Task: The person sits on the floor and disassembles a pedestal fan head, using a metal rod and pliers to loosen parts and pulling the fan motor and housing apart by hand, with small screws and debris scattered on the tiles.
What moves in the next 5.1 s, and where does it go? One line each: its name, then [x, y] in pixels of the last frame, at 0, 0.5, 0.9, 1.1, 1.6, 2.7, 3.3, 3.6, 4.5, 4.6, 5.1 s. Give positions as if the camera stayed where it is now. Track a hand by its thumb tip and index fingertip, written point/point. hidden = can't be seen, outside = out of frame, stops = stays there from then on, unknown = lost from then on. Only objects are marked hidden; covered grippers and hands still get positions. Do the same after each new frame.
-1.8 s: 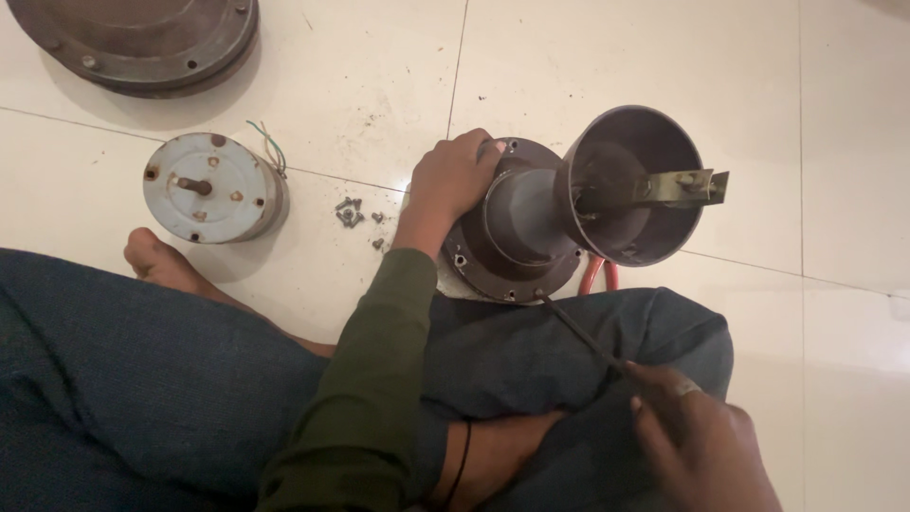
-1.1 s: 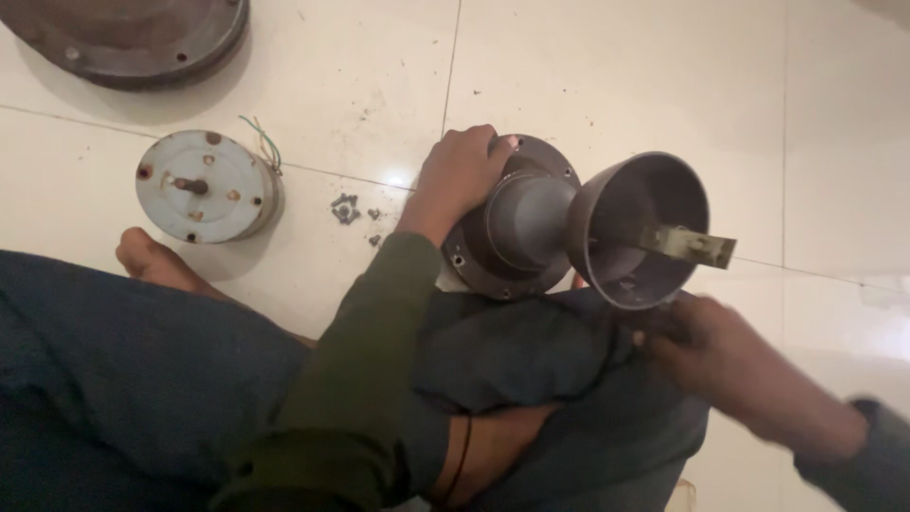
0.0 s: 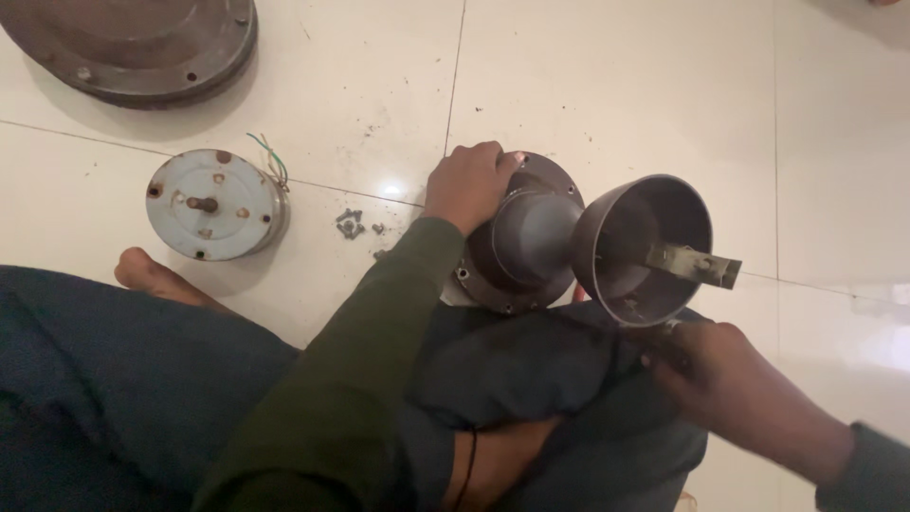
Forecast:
dark brown fan motor with cup-shaped canopies: [552, 239] [547, 228] [530, 170] [530, 170] [509, 176] [504, 176] [497, 176] [490, 175] stops
metal rod screwdriver: [636, 337] [621, 338] [622, 401] [660, 334] [588, 193] [586, 193] [581, 193] [582, 194] [574, 192] stops
left hand: [519, 153]/[498, 169] [517, 153]/[496, 162] [474, 94]/[466, 96] [546, 264]/[544, 252] [519, 267]/[536, 245] [509, 272]/[513, 258] [502, 271]/[503, 253] [496, 262]/[485, 254] [487, 271]/[484, 260] [489, 260]/[478, 255] [491, 264]/[484, 250]
right hand: [651, 366]/[619, 333] [701, 378]/[624, 340] [614, 442]/[635, 413] [642, 394]/[648, 381] [580, 204]/[575, 196] [574, 222]/[567, 219] [569, 220]/[561, 220] [564, 221]/[560, 220] [553, 219]/[553, 220] stops

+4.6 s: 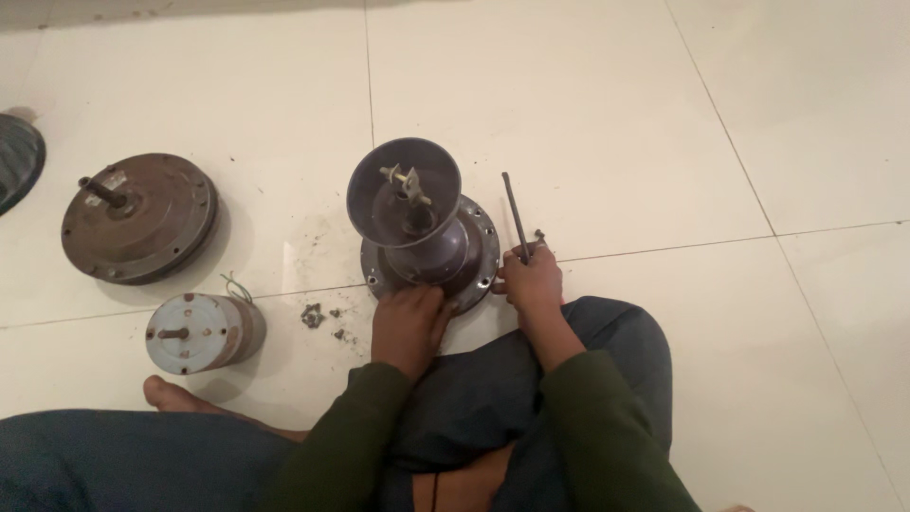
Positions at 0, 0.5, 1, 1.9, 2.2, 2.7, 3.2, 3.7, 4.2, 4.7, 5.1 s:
dark brown fan motor with cup-shaped canopies: [422, 239] [422, 236] [433, 234] stops
left hand: [450, 309]/[438, 308] [450, 312]/[438, 301] [453, 308]/[441, 296] [453, 315]/[452, 297] [460, 305]/[443, 298] [457, 314]/[455, 301] [462, 308]/[450, 296] [462, 307]/[451, 289] [460, 302]/[447, 298] [357, 287]/[364, 275] [361, 277]/[383, 273]

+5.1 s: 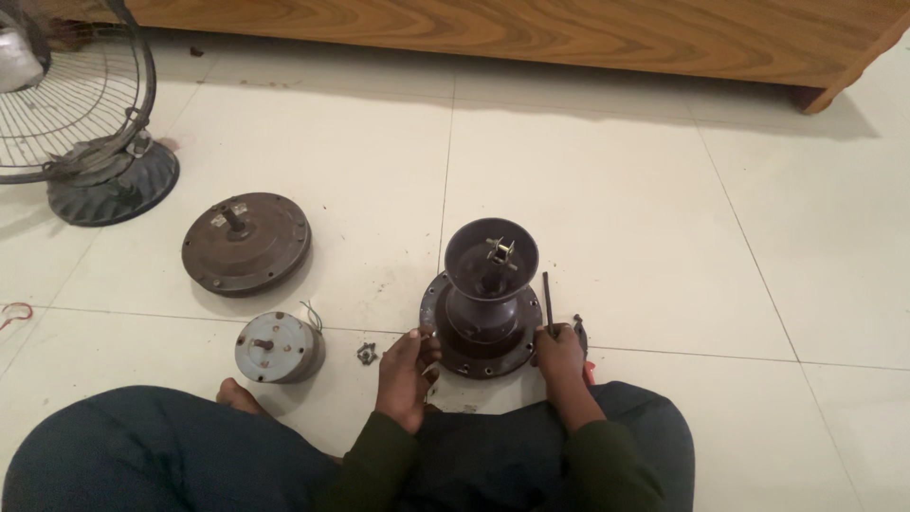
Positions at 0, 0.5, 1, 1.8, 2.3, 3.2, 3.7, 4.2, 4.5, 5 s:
dark brown fan motor with cup-shaped canopies: [483, 303] [483, 303] [491, 307] [502, 304] [500, 311] [509, 311] [502, 312] stops
metal rod screwdriver: [549, 310] [549, 311] [552, 310] hidden hidden [526, 352] stops
left hand: [414, 332]/[432, 332] [384, 337]/[383, 338] [475, 324]/[448, 279] [500, 303]/[492, 272] [507, 308]/[497, 279] [509, 304]/[497, 276] [502, 331]/[483, 263] [521, 327]/[459, 235] [489, 283]/[492, 257] [496, 294]/[490, 262]
right hand: [538, 327]/[540, 335] [539, 326]/[541, 333] [545, 321]/[552, 322] [524, 321]/[535, 305] [531, 321]/[541, 312] [533, 320]/[548, 316] [566, 294]/[570, 276] [525, 273]/[541, 222] [517, 277]/[543, 228] [581, 354]/[597, 337]

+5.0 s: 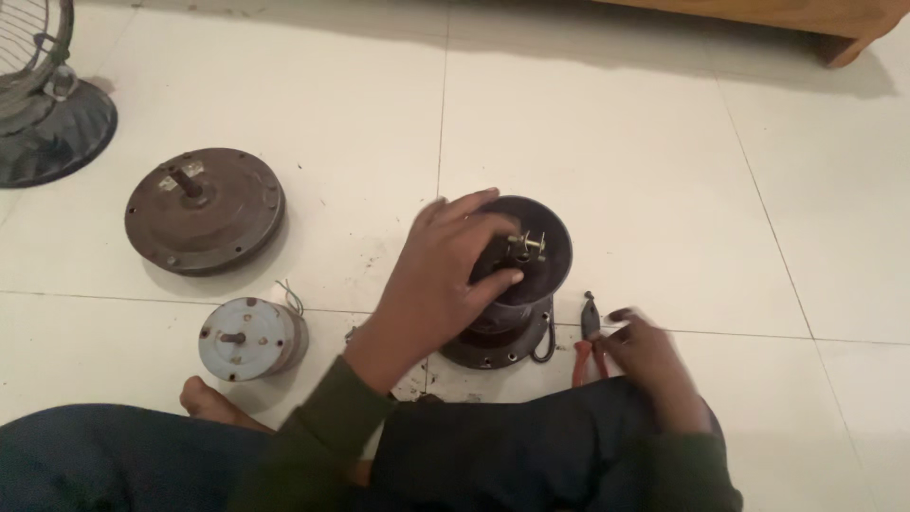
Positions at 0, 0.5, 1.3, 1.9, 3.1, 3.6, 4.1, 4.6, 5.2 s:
dark brown fan motor with cup-shaped canopies: [509, 292] [502, 288] [490, 284] [490, 284] [490, 284] [490, 284] [490, 284] [490, 284] [508, 282]
red-handled pliers: [590, 344] [599, 326] [677, 418] [564, 334] [539, 338] [535, 331] [518, 348] [486, 337] [502, 354]
left hand: [518, 278]/[512, 240] [506, 264]/[505, 221] [656, 425]/[669, 438] [616, 337]/[641, 368] [587, 334]/[600, 365] [566, 330]/[581, 358] [561, 336]/[582, 346] [543, 323]/[558, 339] [540, 265]/[531, 212]
right hand: [592, 332]/[609, 313] [580, 325]/[609, 317] [679, 434]/[702, 392] [668, 353]/[663, 322] [640, 355]/[629, 325] [632, 335]/[605, 330] [594, 353]/[580, 337] [597, 304]/[563, 350] [595, 330]/[570, 361]

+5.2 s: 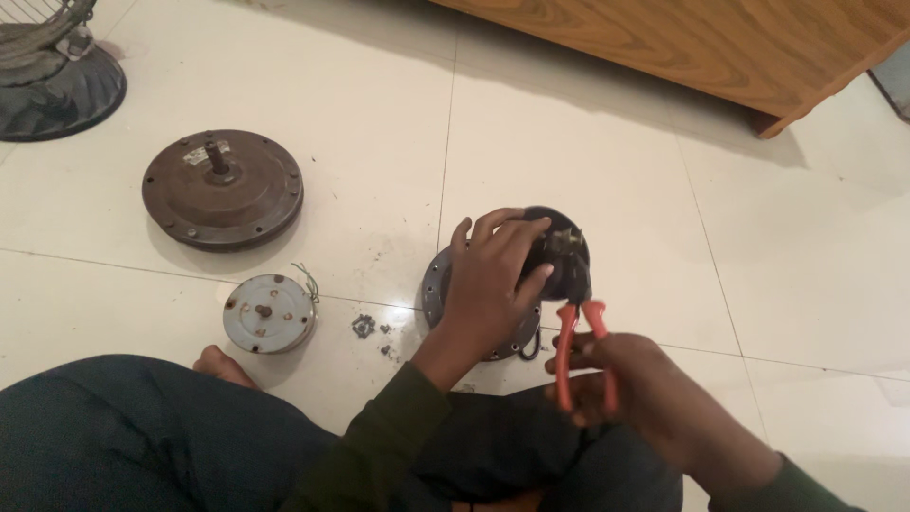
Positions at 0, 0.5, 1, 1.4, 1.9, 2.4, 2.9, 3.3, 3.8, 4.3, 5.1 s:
dark brown fan motor with cup-shaped canopies: [512, 284] [505, 286] [495, 290] [486, 290] [503, 276] [508, 267] [514, 266] [496, 269] [495, 273] [487, 276] [505, 276]
red-handled pliers: [580, 313] [615, 351] [575, 297] [607, 313] stops
left hand: [549, 270]/[545, 224] [509, 276]/[515, 220] [482, 282]/[478, 251] [438, 277]/[440, 259] [433, 272]/[439, 243] [465, 292]/[468, 267] [476, 245]/[488, 227] [450, 258]/[443, 238] [426, 270]/[409, 280] [415, 273]/[407, 285] [428, 274]/[423, 289]
right hand: [591, 328]/[564, 355] [609, 383]/[588, 381] [563, 302]/[553, 320] [505, 314]/[513, 288] [484, 307]/[527, 262] [546, 257]/[545, 252] [580, 270]/[559, 260] [526, 296]/[527, 287] [534, 295]/[544, 284] [531, 289]/[539, 284] [531, 287]/[536, 284]

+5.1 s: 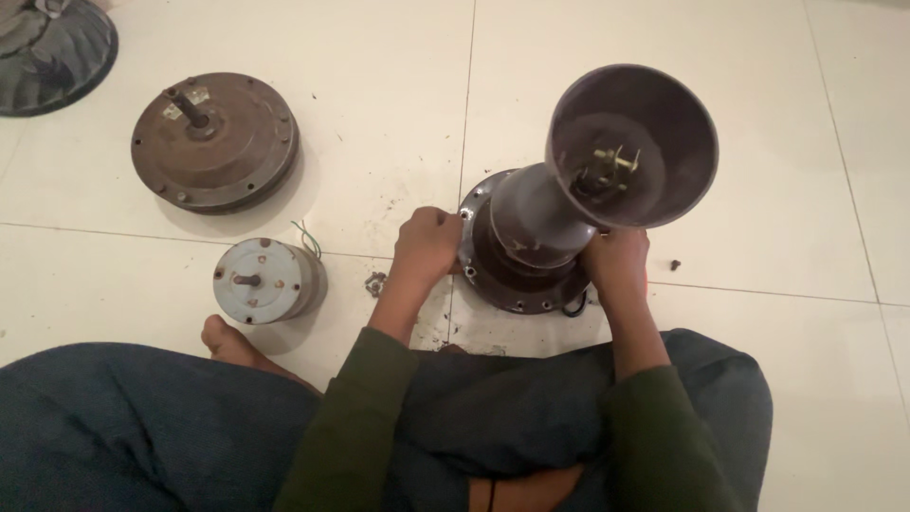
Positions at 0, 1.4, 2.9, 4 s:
dark brown fan motor with cup-shaped canopies: [552, 210] [561, 310] [508, 370] [510, 375]
left hand: [455, 216]/[453, 233] [447, 229]/[457, 247] [512, 262]/[553, 265] [539, 269]/[562, 266]
right hand: [583, 223]/[590, 218] [602, 189]/[590, 184] [531, 327]/[527, 306] [526, 338]/[529, 291]

